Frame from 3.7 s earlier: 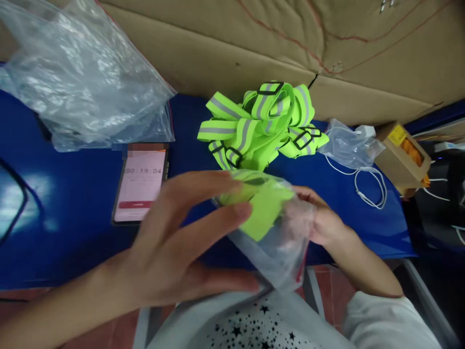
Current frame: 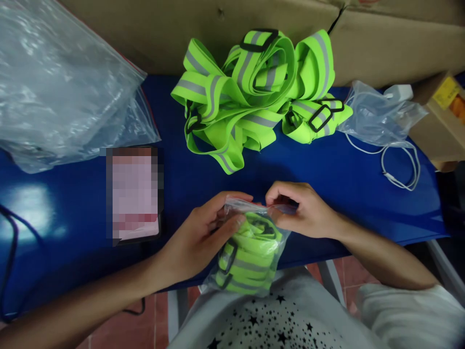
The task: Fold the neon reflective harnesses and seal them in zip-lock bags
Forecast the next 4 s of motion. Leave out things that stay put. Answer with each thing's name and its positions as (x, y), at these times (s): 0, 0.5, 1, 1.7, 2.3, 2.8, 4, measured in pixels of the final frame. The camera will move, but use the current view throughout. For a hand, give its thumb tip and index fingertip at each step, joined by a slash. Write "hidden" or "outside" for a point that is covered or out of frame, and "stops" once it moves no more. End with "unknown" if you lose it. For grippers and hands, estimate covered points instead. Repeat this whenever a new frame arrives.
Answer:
clear zip-lock bag: (246, 248) (253, 255) (254, 261) (277, 220) (279, 180) (392, 111) (392, 111)
neon reflective harness: (246, 254) (253, 260) (253, 265) (270, 229) (275, 189) (386, 109) (386, 109)
neon reflective harness: (257, 80) (257, 80) (257, 80) (257, 80) (257, 80) (257, 80) (274, 205)
left hand: (246, 217)/(251, 203) (246, 235)/(257, 192) (246, 237)/(254, 190) (255, 237)/(255, 194) (239, 220)/(237, 179) (207, 189)/(214, 186) (205, 223)/(151, 177)
right hand: (270, 210)/(273, 212) (268, 216)/(273, 217) (258, 223)/(256, 221) (297, 182)/(285, 179) (329, 165)/(321, 160) (428, 108)/outside (305, 167)/(273, 172)

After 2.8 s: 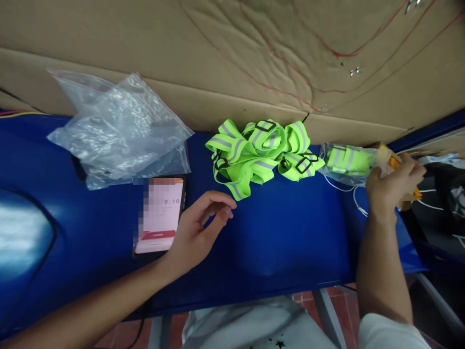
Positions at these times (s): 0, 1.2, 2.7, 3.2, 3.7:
neon reflective harness: (260, 145) (274, 220) hidden (228, 181) (261, 203)
left hand: (229, 207)/(233, 206) (231, 227)/(219, 192) unknown
right hand: (374, 164)/(390, 156) (293, 195)/(273, 199) (357, 313)/(350, 268) (300, 306)/(277, 253) (350, 228)/(349, 224)

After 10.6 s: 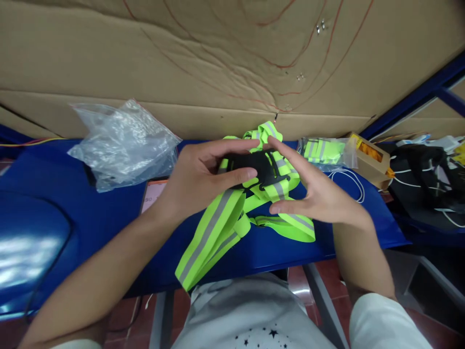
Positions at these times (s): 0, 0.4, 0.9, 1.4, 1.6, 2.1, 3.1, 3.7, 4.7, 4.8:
neon reflective harness: (251, 199) (254, 173) (258, 171) (246, 169) (246, 168) (244, 178) (247, 172) (245, 171) (262, 171) (259, 172)
left hand: (259, 174)/(260, 144) (282, 162)/(256, 7) (283, 160)/(268, 129) (262, 139)/(257, 131) (268, 152)/(263, 122) (268, 177)/(269, 158) (268, 184)/(272, 178) (265, 177)/(263, 169) (277, 187)/(278, 180) (274, 185)/(270, 180)
right hand: (262, 211)/(261, 143) (276, 152)/(259, 146) (269, 126)/(262, 134) (254, 132)/(241, 130) (250, 129)/(227, 123) (252, 139)/(257, 147) (240, 136)/(251, 155) (248, 128)/(241, 142) (258, 123)/(259, 133) (257, 125)/(262, 143)

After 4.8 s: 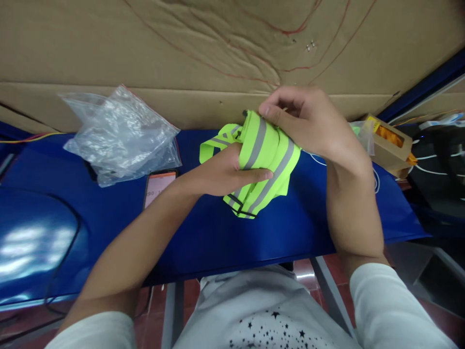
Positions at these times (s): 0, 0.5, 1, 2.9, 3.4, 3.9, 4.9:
neon reflective harness: (263, 162) (246, 157) (250, 162) (235, 138) (251, 132) (255, 147) (239, 122)
left hand: (280, 177)/(276, 170) (260, 166)/(267, 156) (266, 175)/(265, 157) (255, 183)/(257, 160) (262, 179)/(266, 166) (264, 182)/(267, 198) (242, 135)/(243, 170)
right hand: (260, 102)/(266, 127) (228, 148)/(237, 134) (230, 155)/(232, 134) (219, 149)/(214, 102) (242, 115)/(256, 142) unknown

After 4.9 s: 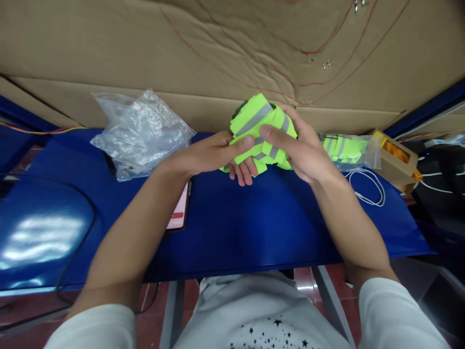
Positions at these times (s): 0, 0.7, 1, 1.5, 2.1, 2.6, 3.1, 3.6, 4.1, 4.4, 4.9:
neon reflective harness: (262, 131) (261, 123) (259, 126) (301, 146) (308, 156) (297, 166) (303, 177) (305, 173) (293, 196) (292, 210) (280, 203)
clear zip-lock bag: (145, 131) (145, 131) (145, 131) (147, 131) (247, 218) (246, 217) (249, 218) (248, 220) (256, 229) (251, 231) (237, 219)
left hand: (264, 143)/(257, 175) (257, 123)/(256, 127) (242, 113)/(257, 117) (190, 138)/(151, 88) (274, 226)/(292, 214) (264, 221)/(280, 223) (266, 218)/(282, 214) (268, 217)/(280, 214) (266, 211)/(272, 210) (262, 205)/(268, 205) (279, 235)/(270, 187)
right hand: (257, 130)/(258, 112) (260, 129)/(271, 106) (257, 131)/(264, 107) (299, 149)/(308, 133) (312, 156)/(311, 149) (300, 166)/(297, 154) (302, 177)/(299, 160) (302, 174)/(301, 161) (290, 200)/(286, 183) (288, 216)/(281, 201) (275, 203)/(274, 193)

